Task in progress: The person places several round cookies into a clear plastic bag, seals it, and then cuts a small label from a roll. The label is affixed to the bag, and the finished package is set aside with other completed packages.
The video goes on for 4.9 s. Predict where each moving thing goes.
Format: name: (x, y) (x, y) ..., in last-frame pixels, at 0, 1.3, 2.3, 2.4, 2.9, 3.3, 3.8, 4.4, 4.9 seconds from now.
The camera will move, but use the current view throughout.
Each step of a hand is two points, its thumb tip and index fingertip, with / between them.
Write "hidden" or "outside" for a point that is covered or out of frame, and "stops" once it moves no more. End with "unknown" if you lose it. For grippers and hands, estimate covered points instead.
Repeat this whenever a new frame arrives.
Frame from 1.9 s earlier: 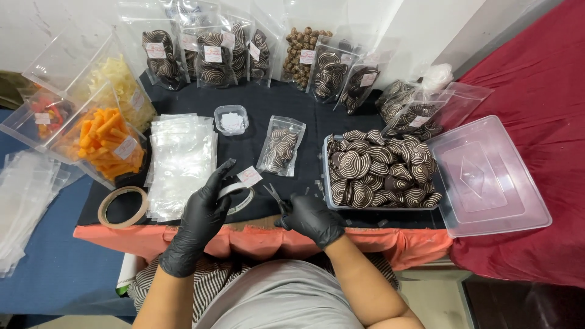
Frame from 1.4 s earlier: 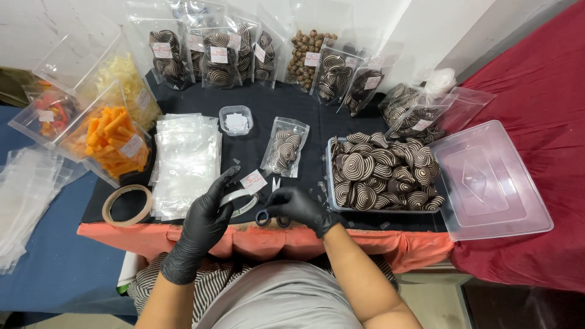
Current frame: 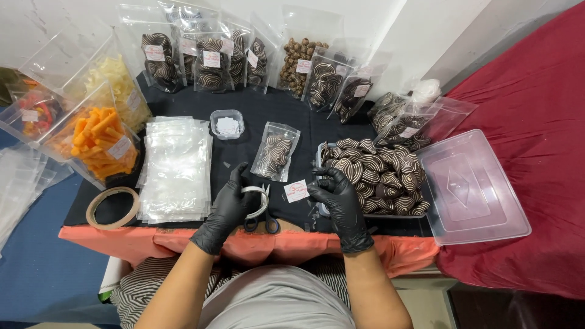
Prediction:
white tape roll: (251, 202) (266, 206) (268, 211) stops
small white label with pink print: (296, 191) (296, 160) (309, 176) (318, 178) (338, 192) (325, 178) (294, 154) stops
clear bag of spiral cookies: (276, 152) (276, 152) (276, 152) (276, 152) (281, 151) (279, 135) (294, 155) stops
left hand: (252, 195)/(245, 165) (256, 222)/(258, 185) (271, 202)/(250, 169) (260, 164)/(249, 152) (284, 152)/(259, 140) (288, 142)/(273, 131) (301, 172)/(291, 145) (302, 154)/(294, 145) (300, 152)/(293, 146)
right hand: (307, 187)/(314, 173) (308, 161)/(318, 152) (322, 177)/(331, 167) (331, 179)/(341, 169) (352, 192)/(363, 182) (338, 180)/(348, 169) (306, 154)/(318, 145) (306, 153)/(319, 145) (306, 154)/(324, 143)

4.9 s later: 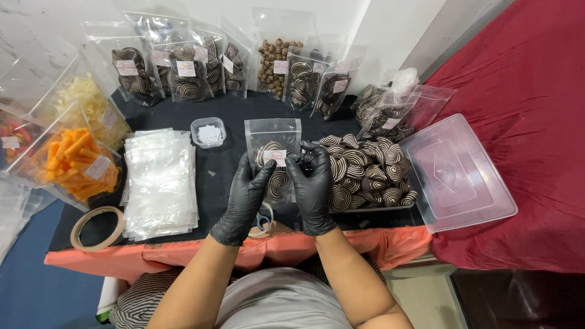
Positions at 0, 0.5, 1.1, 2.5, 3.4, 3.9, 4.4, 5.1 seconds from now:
small white label with pink print: (275, 158) (268, 157) (270, 162) (265, 177) (300, 98) (300, 88) stops
clear bag of spiral cookies: (273, 160) (267, 159) (269, 164) (264, 175) (301, 89) (301, 85) (301, 87) (300, 91)
left hand: (277, 157)/(270, 151) (268, 160)/(262, 156) (270, 161)/(264, 153) (252, 178)/(257, 164) (200, 232)/(196, 209) unknown
right hand: (285, 158)/(302, 145) (299, 154)/(318, 143) (304, 152)/(304, 143) (274, 150)/(283, 113) (310, 75)/(303, 68) (309, 76)/(306, 71) (309, 77)/(306, 65) (301, 165)/(300, 153)

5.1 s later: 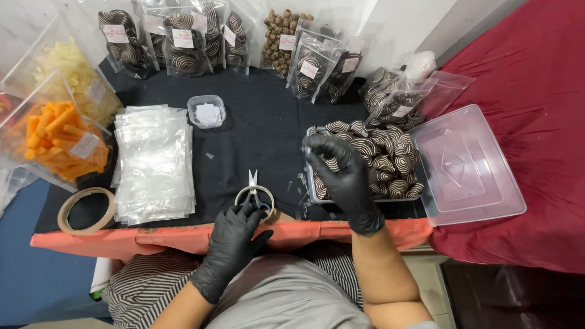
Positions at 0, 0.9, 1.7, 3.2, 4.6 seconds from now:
white tape roll: (254, 204) (253, 217) (255, 225) (244, 199) (265, 217)
left hand: (267, 231)/(262, 212) (236, 236)/(239, 228) (231, 241)/(243, 238) (254, 219)/(261, 197) (253, 220)/(263, 227)
right hand: (308, 154)/(308, 142) (281, 211)/(273, 187) (271, 214)/(269, 201) (266, 210)/(267, 207) (281, 195)/(277, 205)

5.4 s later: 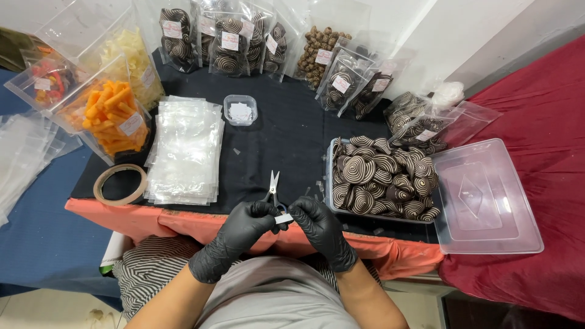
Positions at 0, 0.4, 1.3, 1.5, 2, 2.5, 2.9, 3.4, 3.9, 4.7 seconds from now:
white tape roll: (282, 218) (285, 216) (272, 202) (282, 208) (287, 218) (289, 223) (282, 218) (281, 221) stops
left hand: (276, 217)/(285, 215) (275, 222)/(284, 209) (282, 221)/(282, 226) (277, 221)/(284, 220) (280, 218)/(286, 218) (279, 230)/(290, 222) (265, 224)/(269, 218) (278, 221)/(280, 218) (273, 217)/(279, 216) (265, 226)/(272, 233)
right hand: (291, 208)/(288, 211) (301, 200)/(296, 206) (292, 211)/(290, 213) (301, 207)/(296, 201) (291, 213)/(286, 211) (296, 213)/(290, 215) (308, 211)/(300, 207) (293, 221)/(287, 218) (288, 220)/(284, 215) (287, 225)/(283, 220)

